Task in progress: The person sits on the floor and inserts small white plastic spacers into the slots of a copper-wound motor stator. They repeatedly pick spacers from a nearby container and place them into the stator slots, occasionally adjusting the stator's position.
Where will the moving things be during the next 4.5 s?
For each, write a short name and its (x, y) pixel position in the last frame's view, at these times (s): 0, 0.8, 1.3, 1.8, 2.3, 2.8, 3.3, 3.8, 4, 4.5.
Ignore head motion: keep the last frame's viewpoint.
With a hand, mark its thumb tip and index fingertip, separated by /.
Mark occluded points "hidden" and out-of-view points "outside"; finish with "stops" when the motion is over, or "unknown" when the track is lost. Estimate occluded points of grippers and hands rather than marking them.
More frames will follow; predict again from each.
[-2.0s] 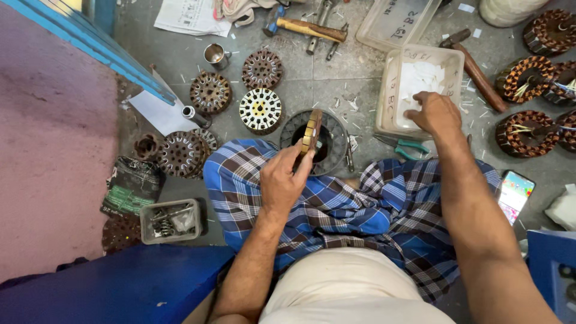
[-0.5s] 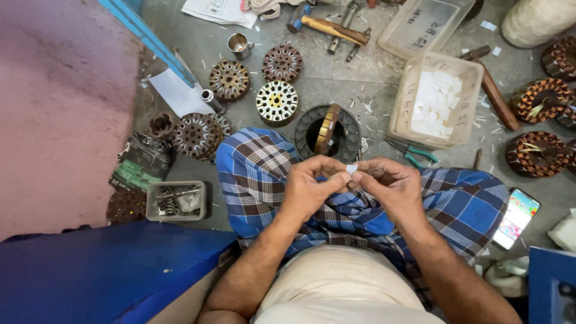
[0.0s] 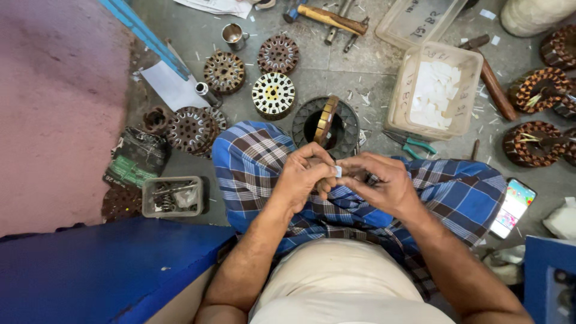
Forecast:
brown slotted stator core: (325, 121) (322, 130) (321, 127) (324, 127) (326, 126) (325, 122) (324, 124) (323, 124) (320, 123) (297, 115)
small white plastic spacer: (337, 171) (328, 136) hidden hidden hidden hidden hidden hidden hidden hidden
small white plastic spacer: hidden hidden hidden hidden hidden hidden hidden hidden (378, 132) (328, 145)
left hand: (333, 167)/(330, 163) (321, 147)/(316, 130) (321, 146)/(315, 128) (326, 150)/(318, 127) (326, 151)/(319, 128) (327, 144)/(318, 121) (322, 144)/(315, 132) (321, 151)/(307, 133) (326, 157)/(322, 156) (295, 133)/(267, 104)
right hand: (344, 184)/(342, 164) (331, 137)/(333, 129) (329, 135)/(332, 128) (331, 137)/(332, 131) (329, 139)/(331, 133) (338, 137)/(334, 125) (422, 116)/(432, 100) (432, 98)/(439, 91) (391, 133)/(389, 131) (334, 151)/(338, 144)

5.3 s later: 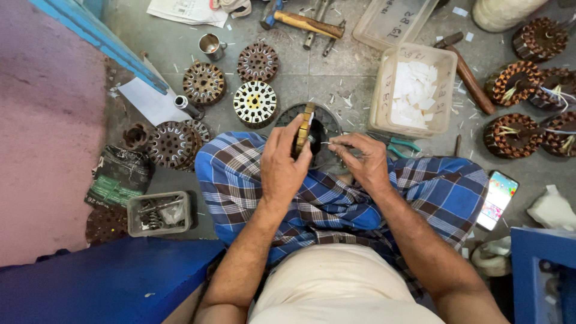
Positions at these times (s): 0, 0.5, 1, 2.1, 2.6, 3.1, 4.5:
small white plastic spacer: (326, 143) (327, 144) (321, 166) (314, 136) (310, 131) hidden hidden
left hand: (309, 144)/(300, 114) (314, 150)/(302, 131) (316, 168)/(317, 162) (308, 148)/(301, 133) (306, 145)/(301, 132) (308, 146)/(302, 136) (312, 158)/(296, 129)
right hand: (333, 149)/(335, 140) (333, 150)/(334, 141) (331, 171)/(329, 157) (321, 140)/(322, 133) (315, 136)/(314, 129) (318, 138)/(319, 126) (333, 134)/(332, 124)

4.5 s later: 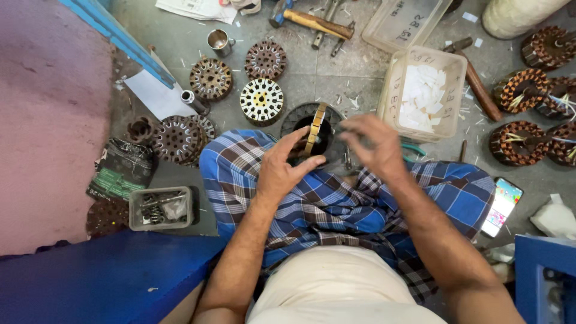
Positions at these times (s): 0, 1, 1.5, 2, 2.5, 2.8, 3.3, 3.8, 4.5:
small white plastic spacer: hidden hidden (337, 170) (332, 181) (319, 139) (317, 140) (318, 141) (319, 138) hidden
left hand: (322, 159)/(306, 130) (308, 151)/(301, 152) (333, 175)/(333, 170) (329, 178)/(326, 177) (317, 155)/(309, 139) (314, 156)/(306, 142) (314, 156)/(306, 141) (316, 159)/(305, 134) (313, 154)/(307, 134)
right hand: (342, 136)/(342, 126) (418, 112)/(418, 110) (344, 176)/(344, 164) (339, 193)/(337, 177) (325, 142)/(326, 134) (324, 143)/(322, 135) (324, 145)/(324, 136) (328, 143)/(329, 133) (322, 141)/(322, 135)

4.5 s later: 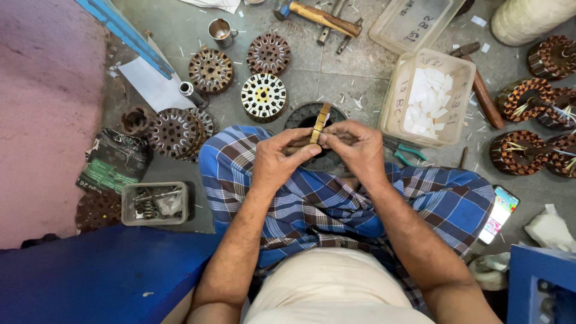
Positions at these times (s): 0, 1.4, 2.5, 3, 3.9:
small white plastic spacer: hidden hidden (360, 170) (348, 182) (321, 134)
left hand: (317, 150)/(311, 130) (318, 150)/(310, 134) (355, 176)/(354, 168) (344, 178)/(339, 177) (315, 147)/(309, 130)
right hand: (326, 137)/(326, 131) (414, 120)/(420, 106) (368, 172)/(370, 163) (352, 196)/(352, 173) (326, 140)/(326, 129)

